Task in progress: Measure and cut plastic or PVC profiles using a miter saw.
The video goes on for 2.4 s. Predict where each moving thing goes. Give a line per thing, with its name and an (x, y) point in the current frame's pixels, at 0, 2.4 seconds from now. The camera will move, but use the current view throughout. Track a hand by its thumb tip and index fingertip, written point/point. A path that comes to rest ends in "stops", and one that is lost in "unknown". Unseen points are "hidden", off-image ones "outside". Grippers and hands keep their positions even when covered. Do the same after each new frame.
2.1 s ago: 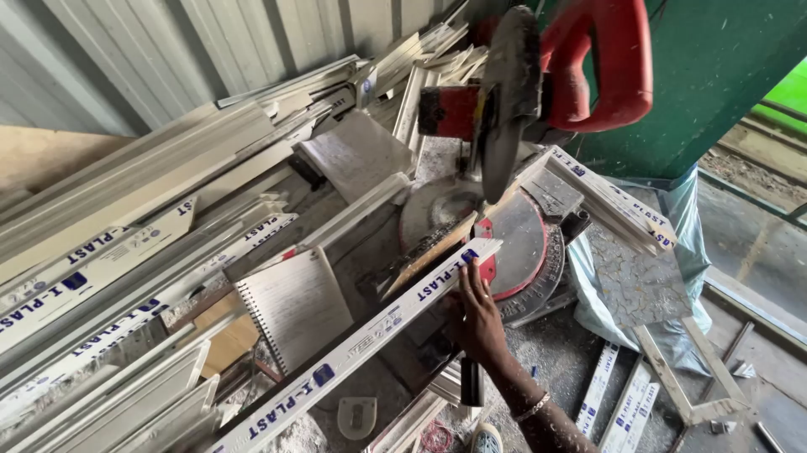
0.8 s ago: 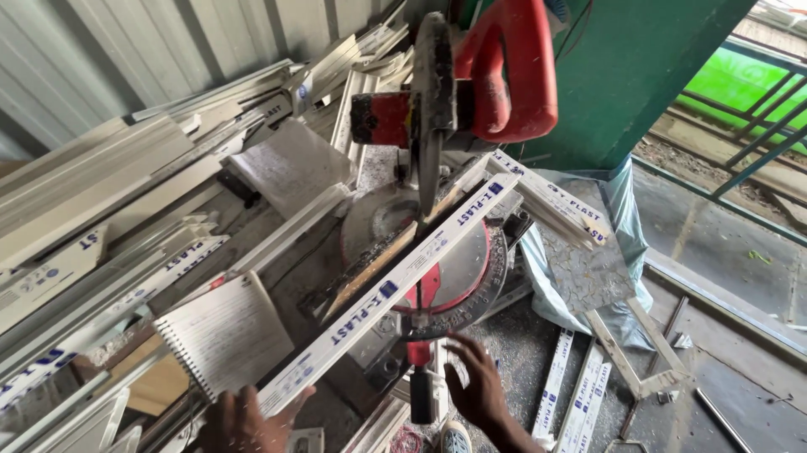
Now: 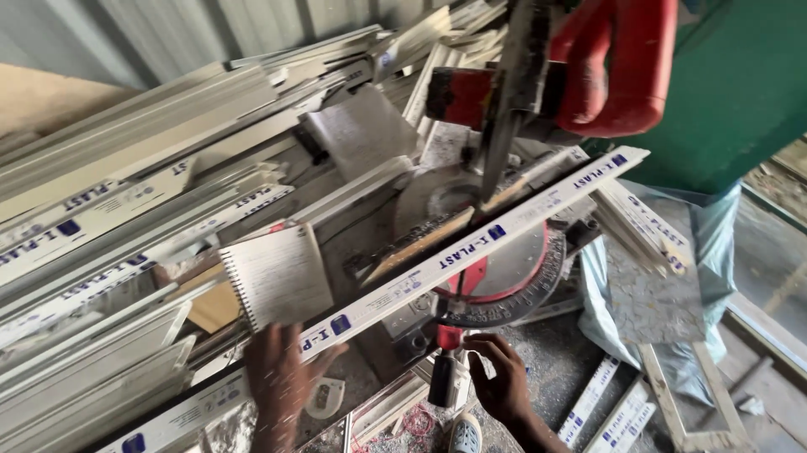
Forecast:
long white I-PLAST PVC profile: (366, 312) (448, 262)
white tape measure: (325, 398) (449, 270)
left hand: (340, 350)/(293, 327) (320, 346)/(317, 334)
right hand: (468, 358)/(464, 348) (652, 141)/(650, 138)

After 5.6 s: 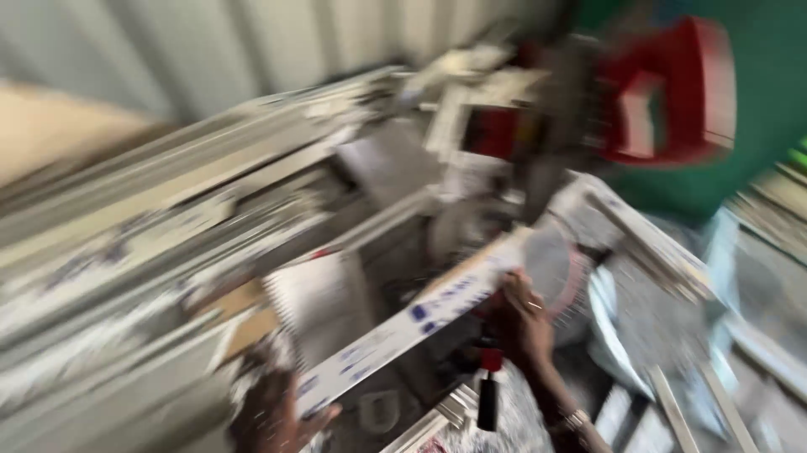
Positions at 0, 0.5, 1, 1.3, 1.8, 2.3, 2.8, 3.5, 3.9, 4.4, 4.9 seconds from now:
long white I-PLAST PVC profile: (378, 346) outside outside (289, 364) (403, 313) (417, 315) (416, 317) (413, 318) (414, 314) (417, 316) (419, 310)
red miter saw: (574, 120) (574, 120) (574, 120) (574, 120) (574, 120) (574, 120) (572, 126) (563, 194) (560, 205) (559, 217) (561, 224)
left hand: (325, 417)/(300, 370) outside outside (276, 429)/(235, 367) (436, 324)/(392, 294) (448, 326)/(401, 298) (445, 328)/(402, 299) (448, 333)/(400, 316) (450, 333)/(400, 319) (451, 333)/(401, 318) (452, 333)/(403, 309)

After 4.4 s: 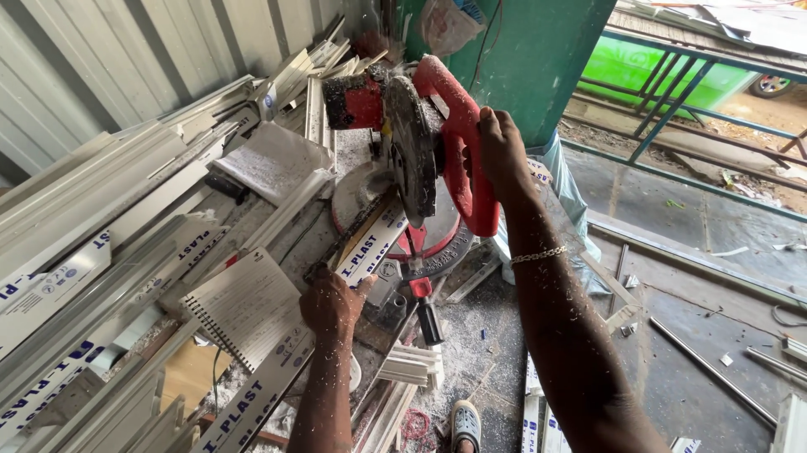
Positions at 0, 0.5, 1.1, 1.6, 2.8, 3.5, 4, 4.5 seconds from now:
long white I-PLAST PVC profile: (343, 277) (343, 272) (344, 275) (345, 277) (338, 317) (332, 314) (343, 303) (353, 293)
red miter saw: (419, 145) (422, 150) (425, 158) (424, 173) (419, 64) stops
left hand: (377, 277)/(330, 285) (378, 278)/(329, 279) (374, 278)/(329, 282) (378, 281)/(332, 284) (330, 354)/(309, 321) (300, 360)/(270, 339) unknown
right hand: (486, 107)/(475, 118) (491, 141)/(482, 142) (491, 160)/(482, 157) (492, 197)/(484, 191) (500, 253)/(491, 247) (512, 289)/(507, 282) (449, 247)/(441, 221) (464, 163)/(462, 160)

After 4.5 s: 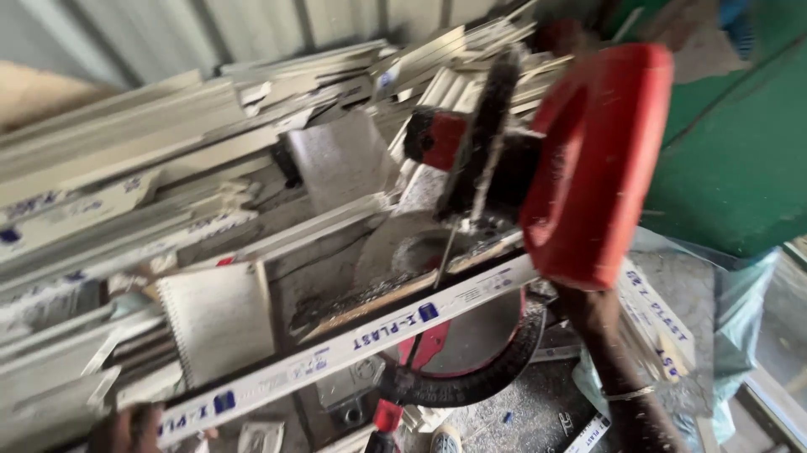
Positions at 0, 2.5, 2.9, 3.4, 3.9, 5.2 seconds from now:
long white I-PLAST PVC profile: (322, 361) (408, 317) (342, 358) (345, 358) (309, 369) (302, 370)
white tape measure: (261, 438) (445, 313) (431, 324) (425, 326) (404, 337) (398, 339)
blue and black pen: hidden (693, 236) (704, 268) (509, 348) (478, 350) (470, 350)
right hand: (551, 282)/(553, 274) (660, 219)/(676, 220) (695, 237)/(669, 235) (482, 349)/(474, 340) (442, 353)/(438, 339) (441, 348)/(436, 336)

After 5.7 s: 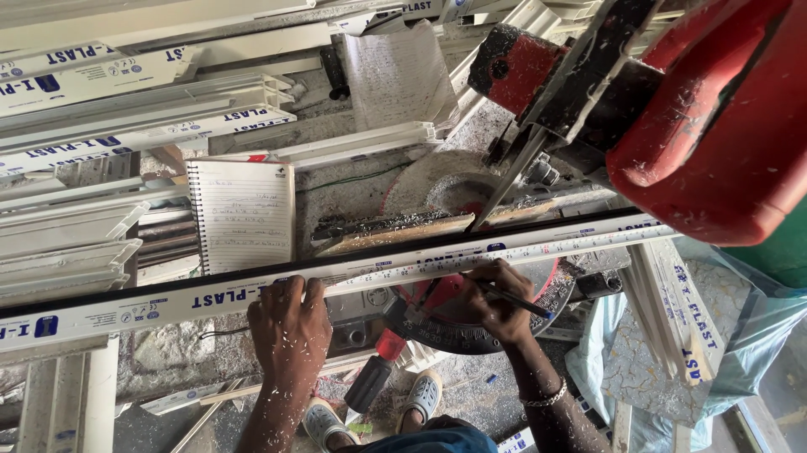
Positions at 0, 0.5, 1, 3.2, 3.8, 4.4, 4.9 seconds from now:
long white I-PLAST PVC profile: (322, 276) (342, 272) (337, 276) (318, 267) (322, 267) (319, 267) (377, 277)
red miter saw: (612, 101) (612, 101) (612, 101) (524, 138) (488, 190) (609, 89) (619, 76)
white tape measure: (422, 269) (440, 267) (408, 312) hidden hidden (209, 340) hidden
blue and black pen: (509, 297) (611, 352) (594, 364) hidden hidden hidden hidden
left hand: (314, 309)/(311, 288) (316, 301)/(315, 284) (318, 337)/(308, 325) (347, 290)/(307, 260) (350, 294)/(311, 255) (354, 290)/(309, 251) (373, 286)/(329, 242)
right hand: (474, 290)/(472, 281) (575, 320)/(573, 316) (570, 320)/(555, 300) outside/(776, 86) (671, 228)/(681, 154) outside (655, 229)/(656, 236)

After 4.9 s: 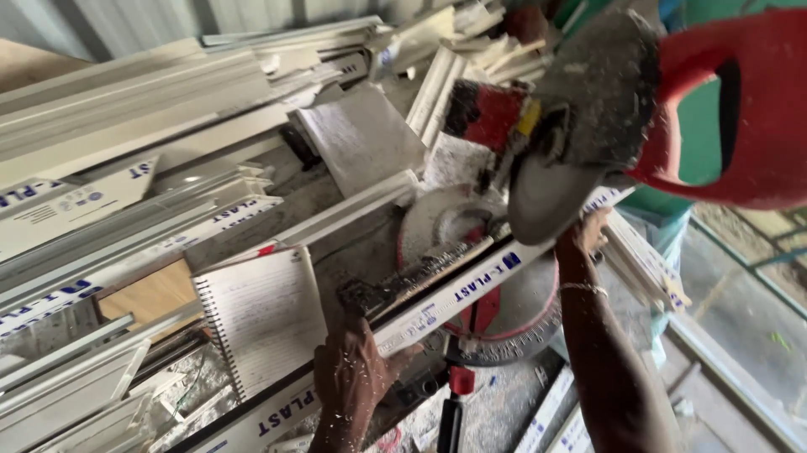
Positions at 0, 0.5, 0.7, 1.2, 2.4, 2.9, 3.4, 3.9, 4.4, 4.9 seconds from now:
long white I-PLAST PVC profile: (391, 336) (384, 338) (391, 342) (382, 343) (382, 342) (387, 339) (380, 348) (376, 357) (374, 340) (372, 338)
red miter saw: (593, 126) (593, 126) (593, 126) (593, 126) (593, 126) (593, 126) (571, 132) (563, 157) (552, 237) (551, 238)
left hand: (413, 347)/(349, 321) (407, 352)/(348, 330) (411, 358)/(351, 351) (359, 396)/(305, 368) (394, 369)/(342, 333) (410, 360)/(350, 327) (406, 366)/(349, 350) (403, 373)/(352, 342) (402, 358)/(354, 329) (400, 355)/(351, 309)
right hand: (591, 212)/(590, 217) (572, 200)/(610, 210) (563, 191)/(603, 206) (552, 194)/(584, 194) (567, 187)/(611, 204) (601, 205)/(610, 196) (764, 80)/(740, 52) (712, 108)/(709, 96) (721, 285)/(691, 237) (719, 288)/(689, 240)

